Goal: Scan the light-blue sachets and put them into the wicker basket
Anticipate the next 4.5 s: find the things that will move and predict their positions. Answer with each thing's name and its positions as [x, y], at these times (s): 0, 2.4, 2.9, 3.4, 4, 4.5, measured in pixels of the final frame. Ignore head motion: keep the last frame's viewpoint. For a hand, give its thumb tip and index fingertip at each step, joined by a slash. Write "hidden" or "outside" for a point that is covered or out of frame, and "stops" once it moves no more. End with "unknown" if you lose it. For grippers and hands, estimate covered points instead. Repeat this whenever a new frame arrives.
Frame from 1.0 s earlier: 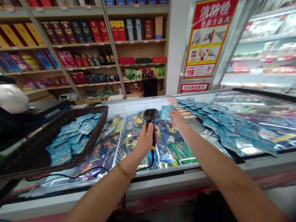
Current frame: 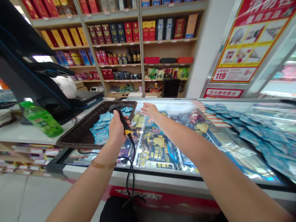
black handheld barcode scanner: [120, 115] [177, 126] [178, 126] [178, 126] [181, 128] [192, 132]
left hand: [115, 109]/[123, 115] [180, 120]/[178, 127] [180, 121]/[178, 129] [181, 120]/[179, 129] [186, 122]/[183, 131] [196, 129]/[191, 138]

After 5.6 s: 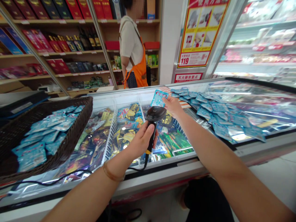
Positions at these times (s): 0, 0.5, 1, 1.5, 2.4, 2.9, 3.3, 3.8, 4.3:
black handheld barcode scanner: [153, 125] [140, 119] [15, 131] [51, 125] [131, 117] [131, 117] [135, 119] [139, 118] [140, 118]
light-blue sachet: [160, 99] [158, 102] [87, 108] hidden hidden hidden hidden hidden hidden
light-blue sachet: hidden hidden hidden hidden hidden [174, 102] [156, 111] [152, 102] [148, 98]
left hand: [157, 124]/[155, 131] [141, 114]/[143, 123] outside/[22, 124] [34, 118]/[56, 121] [129, 110]/[134, 118] [129, 110]/[136, 119] [133, 112]/[138, 121] [140, 115]/[142, 122] [142, 116]/[143, 122]
right hand: [159, 96]/[165, 102] [155, 98]/[160, 103] [86, 105]/[90, 106] [106, 110]/[106, 110] [175, 102]/[180, 101] [164, 105]/[170, 106] [153, 110]/[155, 109] [147, 107]/[152, 99] [145, 97]/[149, 98]

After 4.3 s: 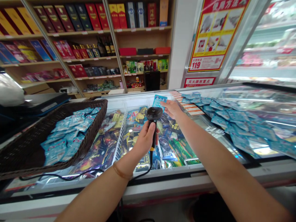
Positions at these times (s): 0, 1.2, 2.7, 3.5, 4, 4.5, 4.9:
black handheld barcode scanner: [154, 123] [147, 121] [137, 118] [137, 121] [138, 122] [141, 123] [144, 124]
light-blue sachet: hidden hidden hidden hidden [163, 119] [157, 114] [164, 109]
left hand: [156, 121]/[156, 127] [150, 115]/[150, 124] [137, 114]/[140, 122] [137, 116]/[140, 124] [139, 118]/[140, 125] [144, 120]/[144, 127] [145, 121]/[146, 127]
right hand: [158, 102]/[161, 103] [153, 101]/[156, 104] [186, 106]/[186, 104] [190, 102]/[188, 101] [165, 121]/[171, 120] [160, 119]/[158, 116] [162, 106]/[164, 108]

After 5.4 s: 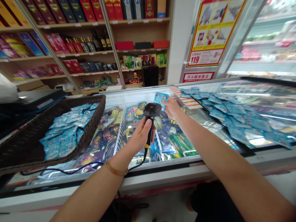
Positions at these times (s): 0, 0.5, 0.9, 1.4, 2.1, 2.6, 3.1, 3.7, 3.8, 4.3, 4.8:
black handheld barcode scanner: [151, 120] [155, 122] [156, 121] [145, 119] [45, 127] [114, 112] [144, 113] [144, 113] [146, 114] stops
light-blue sachet: [161, 101] [159, 99] [159, 98] [157, 103] [85, 113] hidden hidden hidden hidden hidden hidden
light-blue sachet: hidden hidden hidden hidden hidden hidden hidden hidden hidden [157, 113] [158, 103]
left hand: [153, 119]/[152, 125] [157, 121]/[156, 127] [158, 121]/[156, 128] [146, 114]/[147, 123] [29, 118]/[60, 127] [111, 103]/[119, 113] [144, 107]/[146, 117] [144, 109]/[147, 118] [147, 109]/[148, 118] [146, 109]/[147, 117] [149, 110]/[149, 118]
right hand: [158, 98]/[160, 97] [159, 96]/[158, 95] [159, 97]/[158, 96] [156, 101]/[156, 99] [83, 101]/[86, 102] [146, 104]/[147, 102] unknown

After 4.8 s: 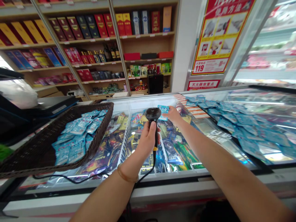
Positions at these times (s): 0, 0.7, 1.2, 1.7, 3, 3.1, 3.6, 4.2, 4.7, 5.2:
black handheld barcode scanner: [154, 123] [161, 126] [161, 126] [162, 128] [82, 124] [90, 122] [152, 117] [152, 121] [157, 123] [165, 126]
light-blue sachet: [163, 111] [165, 104] [165, 104] [165, 104] hidden hidden hidden hidden hidden hidden
light-blue sachet: hidden hidden hidden hidden hidden hidden hidden hidden [185, 118] [182, 109]
left hand: [156, 120]/[156, 127] [164, 125]/[161, 131] [165, 126]/[162, 132] [166, 126]/[163, 133] [74, 114]/[88, 121] [81, 112]/[94, 119] [152, 109]/[153, 118] [153, 116]/[153, 123] [158, 118]/[157, 125] [168, 124]/[166, 131]
right hand: [160, 113]/[164, 109] [164, 101]/[166, 104] [164, 101]/[166, 104] [164, 101]/[167, 104] [121, 116]/[119, 115] [126, 116]/[124, 115] [184, 113]/[184, 110] [182, 121]/[186, 116] [180, 121]/[188, 114] [178, 109]/[182, 108]

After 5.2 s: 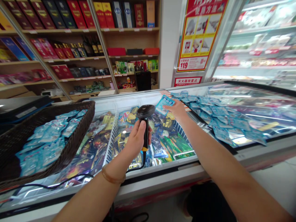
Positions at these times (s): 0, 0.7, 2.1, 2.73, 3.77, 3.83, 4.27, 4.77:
black handheld barcode scanner: [146, 121] [153, 124] [151, 124] [45, 129] [134, 116] [134, 119] [131, 120] [132, 121]
light-blue sachet: [165, 104] [161, 103] [157, 102] [91, 116] hidden hidden hidden hidden
left hand: [147, 119]/[147, 127] [154, 124]/[154, 131] [154, 123]/[153, 131] [29, 118]/[58, 126] [133, 110]/[138, 118] [134, 112]/[138, 121] [130, 113]/[134, 122] [132, 114]/[136, 124]
right hand: [161, 105]/[166, 103] [162, 99]/[166, 107] [160, 99]/[159, 104] [94, 111]/[94, 114] unknown

